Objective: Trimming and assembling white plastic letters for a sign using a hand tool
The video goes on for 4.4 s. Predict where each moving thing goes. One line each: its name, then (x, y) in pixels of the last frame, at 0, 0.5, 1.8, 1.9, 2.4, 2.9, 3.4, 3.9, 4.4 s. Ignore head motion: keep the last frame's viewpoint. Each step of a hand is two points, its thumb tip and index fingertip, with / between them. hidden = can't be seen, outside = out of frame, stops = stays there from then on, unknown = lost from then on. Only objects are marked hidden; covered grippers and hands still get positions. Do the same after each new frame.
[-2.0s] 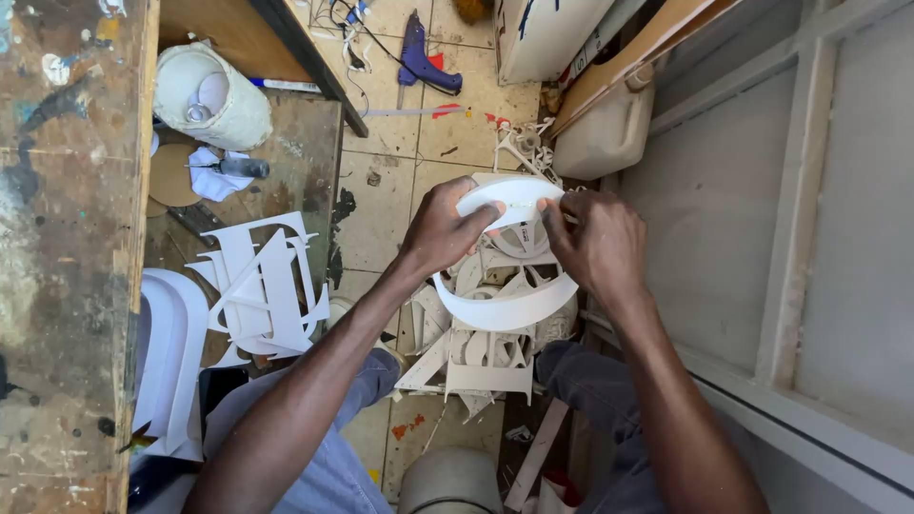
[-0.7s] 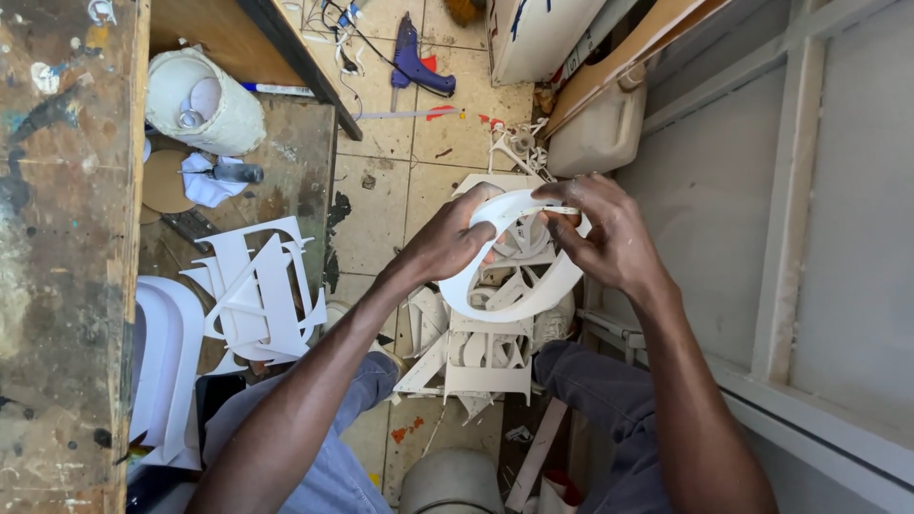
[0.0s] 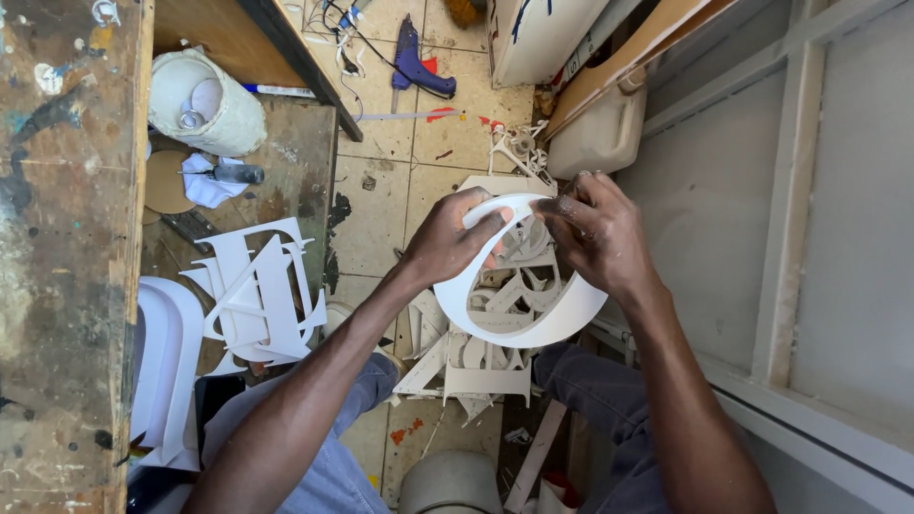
white plastic letter O: (520, 270) (507, 262) (510, 271) (509, 269) (486, 259) (506, 218) (499, 243) (509, 221) (505, 226)
thin white LED strip: (531, 206) hidden (527, 213) (524, 212) (532, 214) (538, 215) (547, 218) (543, 217) (519, 207)
left hand: (505, 216)/(504, 227) (514, 232)/(523, 230) (517, 216)/(506, 245) (514, 219)/(506, 240) (514, 225)/(495, 248) (491, 230)/(499, 214) (518, 221)/(519, 229) (511, 216)/(513, 219) (513, 223)/(511, 224)
right hand: (545, 213)/(540, 211) (525, 234)/(517, 236) (533, 211)/(531, 211) (533, 213)/(531, 211) (521, 222)/(521, 217) (529, 220)/(534, 215) (533, 217)/(541, 222) (532, 218)/(540, 223) (524, 220)/(536, 225)

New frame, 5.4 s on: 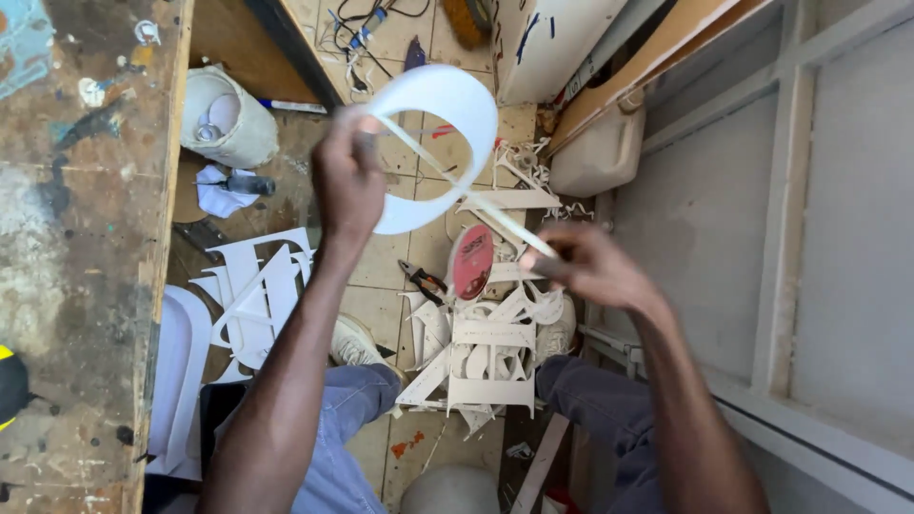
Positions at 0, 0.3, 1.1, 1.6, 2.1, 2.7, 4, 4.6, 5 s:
white plastic letter O: (426, 148) (375, 140) (473, 198) (515, 225) (519, 235) (521, 240) (527, 281) (524, 272) (531, 268)
thin white LED strip: (468, 193) (408, 134) (484, 200) (516, 197) (543, 197) (566, 207) (536, 226) (537, 229) (537, 211)
round reel with red label: (471, 261) (449, 248) (508, 165) stops
left hand: (363, 123)/(376, 119) (302, 115)/(321, 106) (421, 162)/(441, 158) (465, 185)/(486, 197) (493, 197)/(503, 215) (494, 204)/(497, 230) (507, 235)/(515, 224) (515, 227)/(520, 237) (502, 216)/(513, 216)
right hand: (530, 268)/(527, 272) (533, 256)/(515, 263) (550, 216)/(553, 211) (530, 208)/(511, 218) (554, 198)/(555, 189) (545, 203)/(553, 201) (528, 229)/(541, 229) (540, 236)/(538, 222) (561, 213)/(551, 203)

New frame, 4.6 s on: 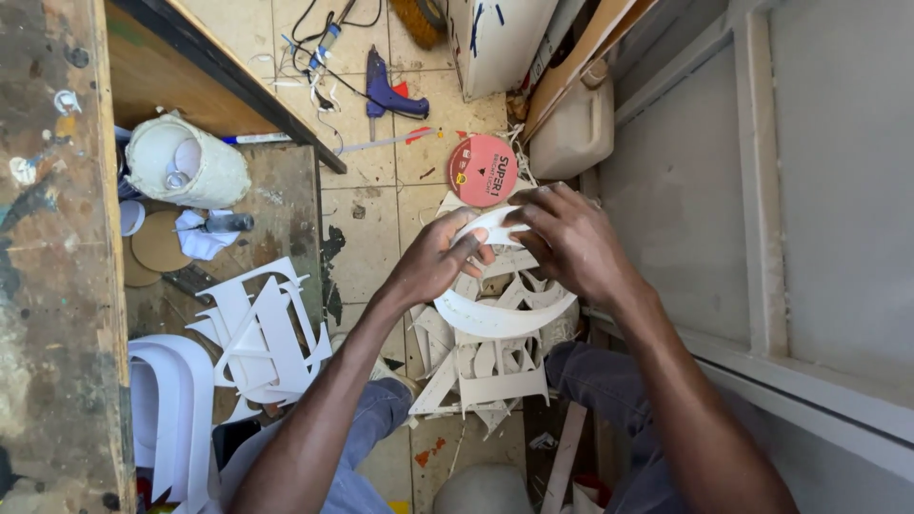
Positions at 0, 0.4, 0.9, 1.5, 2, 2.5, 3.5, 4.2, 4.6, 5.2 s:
white plastic letter O: (504, 273) (508, 269) (491, 258) (515, 245) (514, 259) (497, 249) (512, 270) (521, 304) (527, 274) (502, 266)
thin white LED strip: (511, 228) (508, 210) (518, 202) (515, 194) (515, 201) (511, 207) (516, 215) (511, 244) (546, 213) (532, 222)
left hand: (488, 229)/(497, 238) (475, 219)/(487, 218) (446, 211)/(460, 213) (461, 212)/(475, 207) (461, 221)/(470, 187) (491, 219)/(486, 245) (488, 226)/(497, 225) (501, 252)/(509, 247) (492, 243)/(502, 209) (472, 243)/(482, 206)
right hand: (515, 235)/(511, 221) (530, 211)/(518, 202) (537, 205)/(529, 189) (556, 191)/(562, 165) (548, 198)/(544, 165) (544, 206)/(537, 178) (527, 218)/(524, 185) (508, 251)/(502, 228) (542, 216)/(533, 193) (528, 227)/(518, 220)

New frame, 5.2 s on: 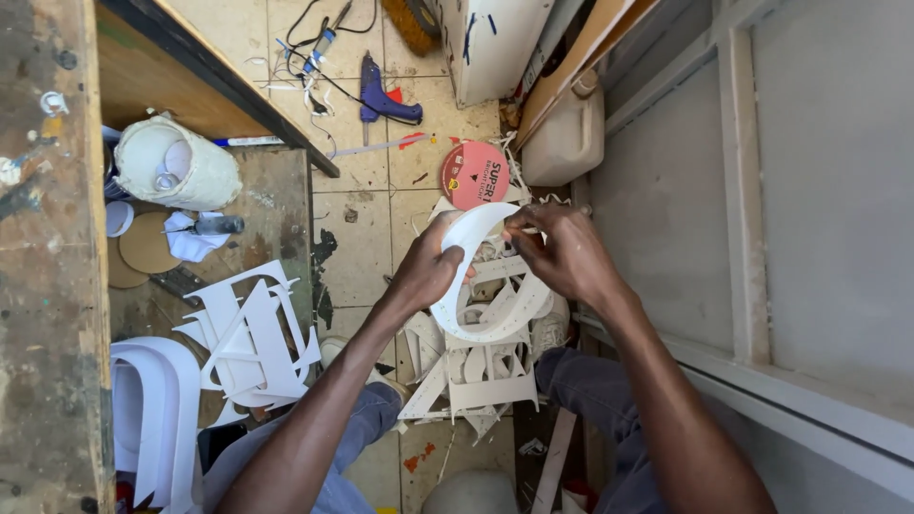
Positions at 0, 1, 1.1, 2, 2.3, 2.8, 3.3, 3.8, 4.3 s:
white plastic letter O: (490, 273) (504, 290) (504, 292) (493, 286) (490, 296) (476, 276) (487, 283) (494, 288) (488, 296)
thin white LED strip: (520, 230) (526, 225) (521, 232) (523, 233) (506, 235) (507, 226) (511, 222) (510, 223) (493, 233)
left hand: (460, 251)/(470, 213) (485, 248)/(496, 244) (486, 268)/(495, 247) (485, 246)/(489, 254) (479, 252)/(491, 251) (467, 245)/(472, 243) (469, 239)/(482, 238) (470, 233)/(485, 246) (474, 245)/(484, 261)

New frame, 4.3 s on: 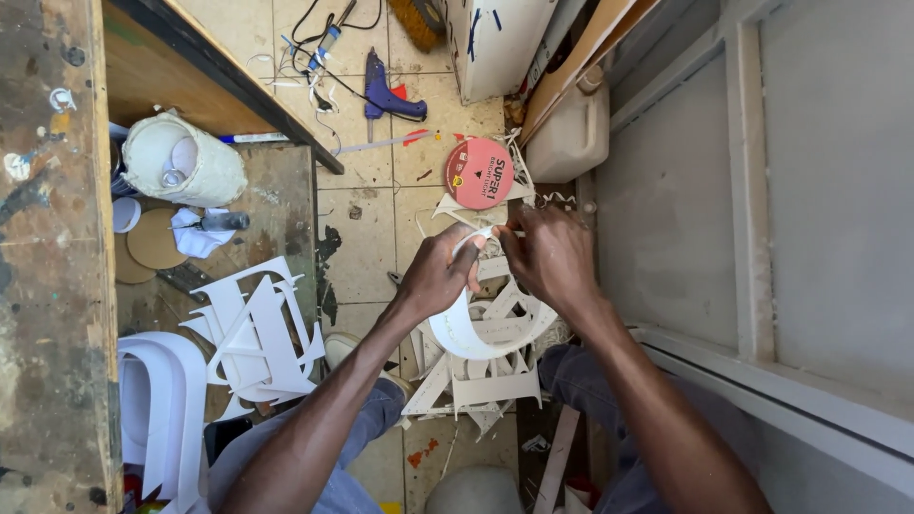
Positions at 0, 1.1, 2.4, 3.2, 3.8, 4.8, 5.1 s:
white plastic letter O: (491, 293) (400, 208) (488, 241) (487, 255) (488, 257) (518, 303) (501, 269)
thin white LED strip: (497, 230) (523, 199) (486, 218) (511, 215) (516, 215) (506, 236) (506, 222)
round reel with red label: (480, 173) (480, 186) (503, 195) stops
left hand: (478, 242)/(488, 258) (358, 187)/(375, 175) (453, 214)/(469, 218) (465, 217)/(484, 225) (487, 221)/(498, 225) (479, 252)/(492, 234) (463, 226)/(480, 210)
right hand: (504, 231)/(512, 235) (594, 193)/(602, 219) (494, 227)/(501, 225) (513, 219)/(516, 220) (513, 219)/(519, 219) (494, 242)/(511, 237) (521, 223)/(517, 219)

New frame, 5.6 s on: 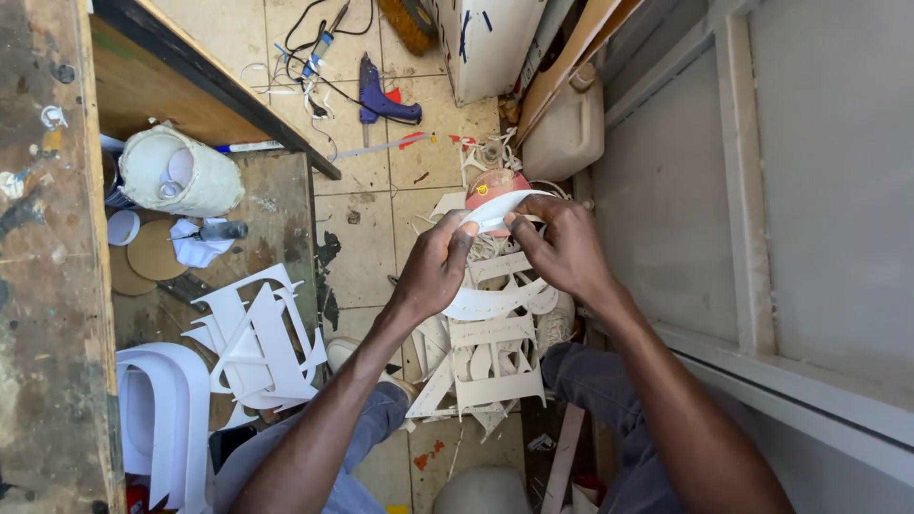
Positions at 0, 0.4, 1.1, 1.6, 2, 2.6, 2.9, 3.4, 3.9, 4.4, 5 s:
white plastic letter O: (497, 256) (504, 255) (501, 278) (500, 295) (503, 290) (495, 286) (487, 278) (492, 286) (478, 282) (419, 248) (396, 262)
thin white LED strip: (506, 218) (498, 221) (500, 227) (490, 244) (493, 237) (492, 234) (500, 226) (502, 225) (498, 235) (478, 199) (423, 196)
round reel with red label: (498, 193) (498, 193) (498, 193) (498, 193) (498, 193) (498, 193) (498, 193) (498, 193) (498, 193) (497, 204) (457, 242)
left hand: (467, 226)/(483, 217) (482, 229)/(487, 236) (468, 253)/(486, 218) (474, 260)/(486, 234) (473, 237)/(483, 221) (475, 237)/(479, 224) (471, 236)/(481, 198) (463, 254)/(490, 211) (472, 245)/(485, 236) (398, 211)/(409, 206) (367, 222)/(374, 221)
right hand: (514, 217)/(505, 224) (503, 217)/(508, 220) (506, 228)/(502, 225) (496, 246)/(491, 244) (505, 238)/(499, 237) (501, 235)/(495, 230) (508, 228)/(498, 219) (511, 228)/(502, 224) (507, 239)/(499, 232) (528, 209)/(529, 198) (511, 222)/(523, 187)

